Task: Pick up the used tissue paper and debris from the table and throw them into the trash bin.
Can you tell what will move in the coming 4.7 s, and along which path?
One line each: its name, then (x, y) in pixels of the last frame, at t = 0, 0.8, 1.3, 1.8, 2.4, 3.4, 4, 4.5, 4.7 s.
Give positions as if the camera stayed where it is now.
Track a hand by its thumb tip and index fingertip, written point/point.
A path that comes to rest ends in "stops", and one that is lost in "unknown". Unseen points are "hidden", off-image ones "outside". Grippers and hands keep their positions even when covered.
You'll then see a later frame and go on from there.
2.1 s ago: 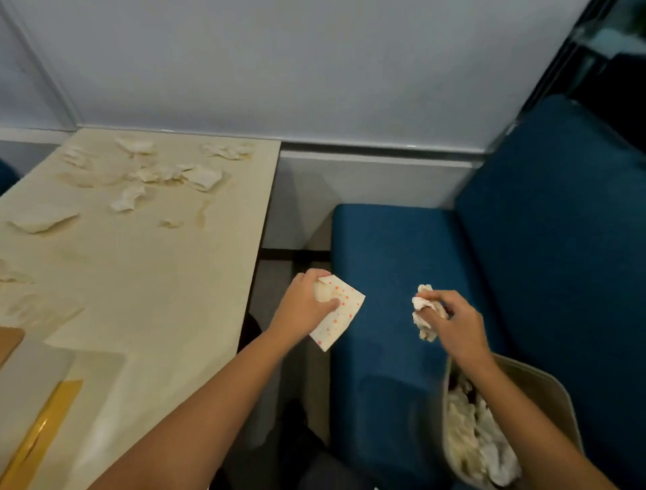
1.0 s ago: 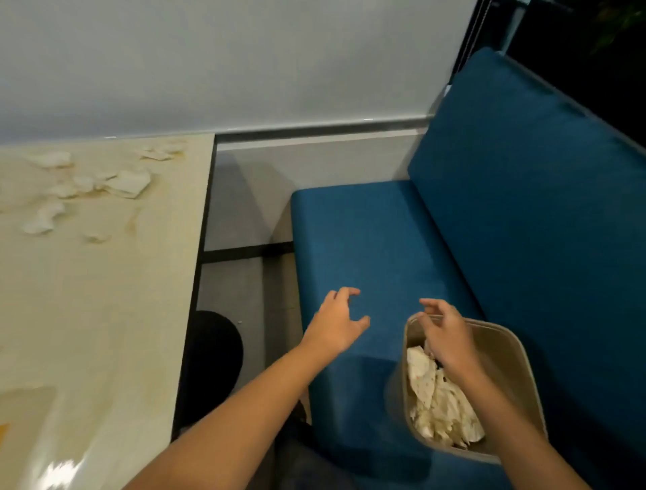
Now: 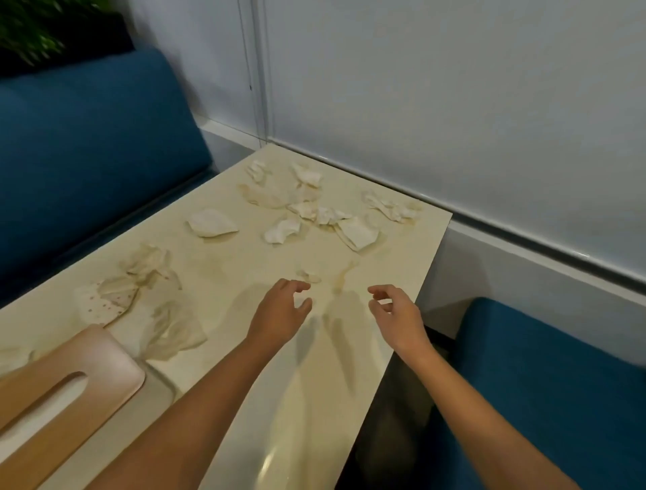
crumpled white tissue: (282, 231) (282, 231) (282, 231) (288, 229) (293, 254) outside outside hidden hidden
folded white napkin: (356, 233) (356, 233) (352, 231) (362, 210) (359, 227) outside outside outside hidden
left hand: (309, 295)/(308, 283) (305, 268)/(310, 267) (280, 225)/(284, 219) (284, 229)/(279, 223) (288, 254)/(286, 248) outside outside outside outside
right hand: (372, 296)/(367, 286) (343, 225)/(360, 203) (344, 243)/(358, 225) (353, 218)/(364, 199) (349, 235)/(363, 215) outside outside outside outside

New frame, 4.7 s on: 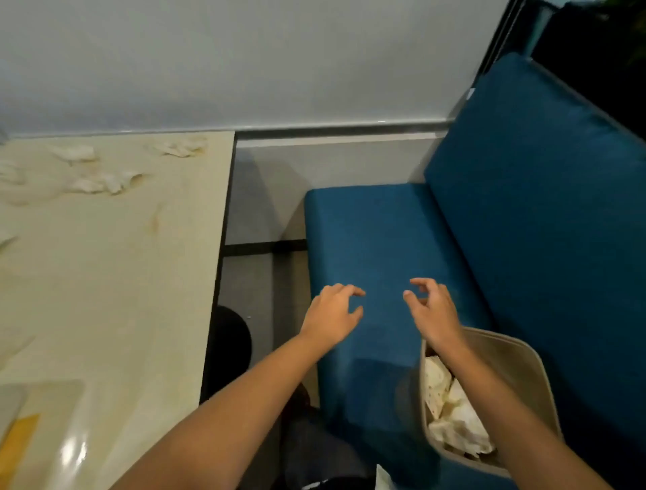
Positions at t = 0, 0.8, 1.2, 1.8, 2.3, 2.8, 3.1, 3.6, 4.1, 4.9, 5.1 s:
crumpled white tissue wad: (117, 182) (117, 182) (117, 182) (117, 183) (129, 178) (136, 186) (143, 209) (144, 218) (186, 219) (457, 349) (487, 398)
stained crumpled tissue: (87, 185) (87, 185) (87, 185) (91, 178) (101, 190) (93, 224) (93, 258) (79, 269) (118, 250) (398, 304) (450, 333)
left hand: (361, 302)/(362, 288) (126, 234)/(129, 228) (89, 207)/(86, 199) (86, 176)/(77, 168) (95, 188)/(91, 185) (81, 223)/(80, 221) (70, 257)/(70, 260) (83, 272)/(82, 272) (115, 247)/(117, 242) (407, 294)/(406, 286) (457, 334)/(456, 322)
right hand: (406, 292)/(409, 282) (191, 210)/(190, 204) (133, 181)/(134, 175) (108, 186)/(106, 174) (128, 173)/(117, 169) (133, 186)/(124, 179) (139, 210)/(129, 201) (138, 217)/(128, 207) (179, 218)/(171, 207) (451, 352)/(449, 334) (482, 398)/(484, 383)

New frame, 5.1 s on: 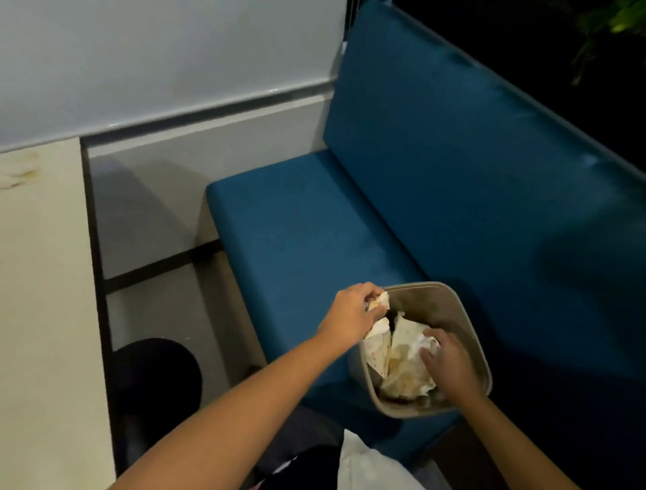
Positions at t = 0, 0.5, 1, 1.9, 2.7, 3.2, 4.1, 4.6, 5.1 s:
thin wet tissue: outside outside outside outside outside outside outside outside (131, 336)
red-dotted paper napkin: outside outside outside outside outside outside outside outside (200, 300)
left hand: (385, 304)/(382, 291) (369, 310)/(367, 295) (204, 283)/(210, 271) outside outside outside unknown
right hand: (422, 350)/(421, 335) (412, 306)/(411, 295) (264, 272)/(258, 263) outside outside outside outside outside (198, 320)/(194, 321)

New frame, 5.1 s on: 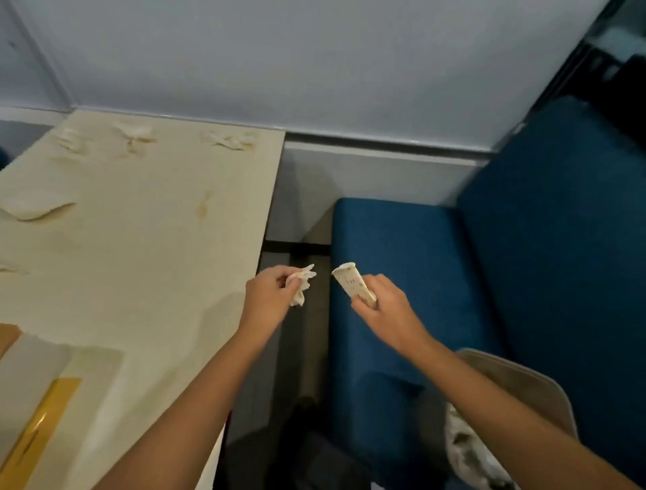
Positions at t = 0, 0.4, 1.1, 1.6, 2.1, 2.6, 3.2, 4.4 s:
thin wet tissue: (301, 283) (433, 346) (489, 408) hidden hidden hidden hidden hidden
red-dotted paper napkin: (353, 283) (492, 394) (523, 448) hidden hidden hidden hidden hidden
soggy brown-stained tissue: (8, 267) (8, 267) (8, 267) (8, 267) (8, 267) (8, 267) outside (76, 209)
left hand: (298, 273)/(302, 268) (428, 337)/(432, 336) (496, 413)/(491, 391) (366, 318)/(370, 307) (101, 243)/(111, 233) outside outside outside
right hand: (352, 296)/(352, 295) (491, 407)/(491, 399) (516, 450)/(528, 432) (413, 330)/(409, 314) (187, 250)/(176, 236) outside outside (61, 184)/(37, 182)

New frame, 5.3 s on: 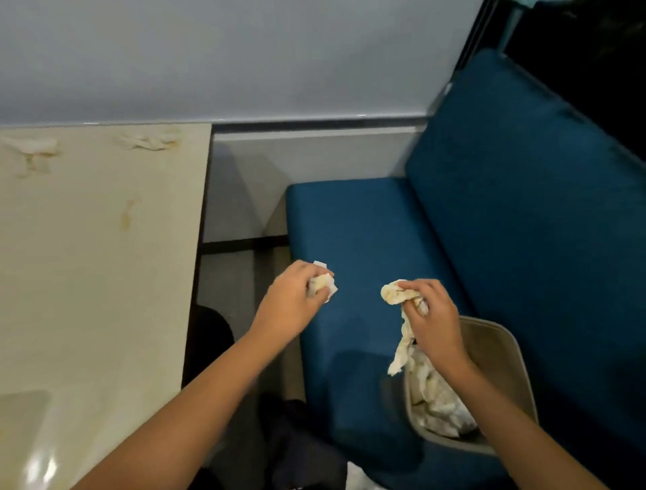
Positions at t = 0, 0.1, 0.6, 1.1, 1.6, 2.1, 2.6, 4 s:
soggy brown-stained tissue: (403, 313) (434, 324) (476, 391) hidden hidden hidden hidden hidden
crumpled white tissue: (323, 282) (362, 302) (446, 373) hidden hidden hidden hidden hidden
long twisted tissue: (148, 142) (148, 142) (148, 142) (148, 142) (148, 142) (148, 142) (148, 142) (187, 97)
left hand: (327, 287)/(330, 274) (366, 307)/(369, 295) (454, 373)/(445, 347) (395, 337)/(389, 311) (237, 268)/(232, 249) (80, 236)/(77, 227) (71, 186)/(69, 180) (181, 132)/(182, 129)
right hand: (409, 302)/(396, 288) (441, 328)/(431, 313) (486, 379)/(488, 372) (438, 330)/(434, 327) (279, 265)/(277, 260) (148, 197)/(145, 196) (144, 138)/(138, 131) (191, 99)/(186, 95)

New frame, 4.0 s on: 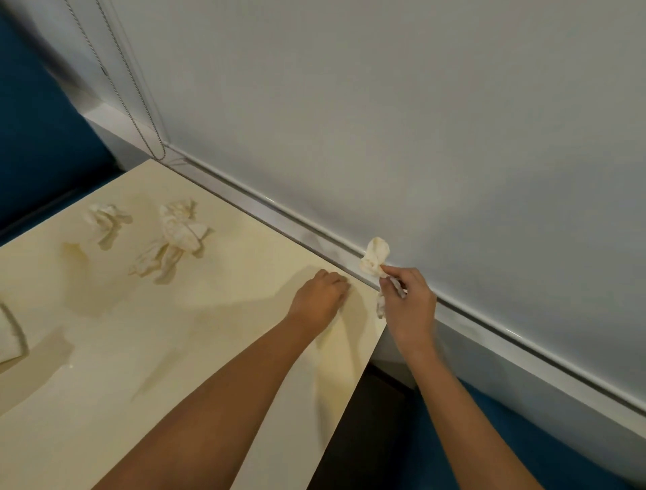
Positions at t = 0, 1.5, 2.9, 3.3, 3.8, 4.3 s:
long twisted tissue: (381, 271) (239, 270) hidden hidden hidden hidden
torn stained white tissue: (180, 232) (160, 257) outside hidden hidden hidden
left hand: (342, 292)/(347, 281) (145, 247)/(153, 245) outside unknown
right hand: (386, 277)/(381, 265) (252, 274)/(240, 265) unknown

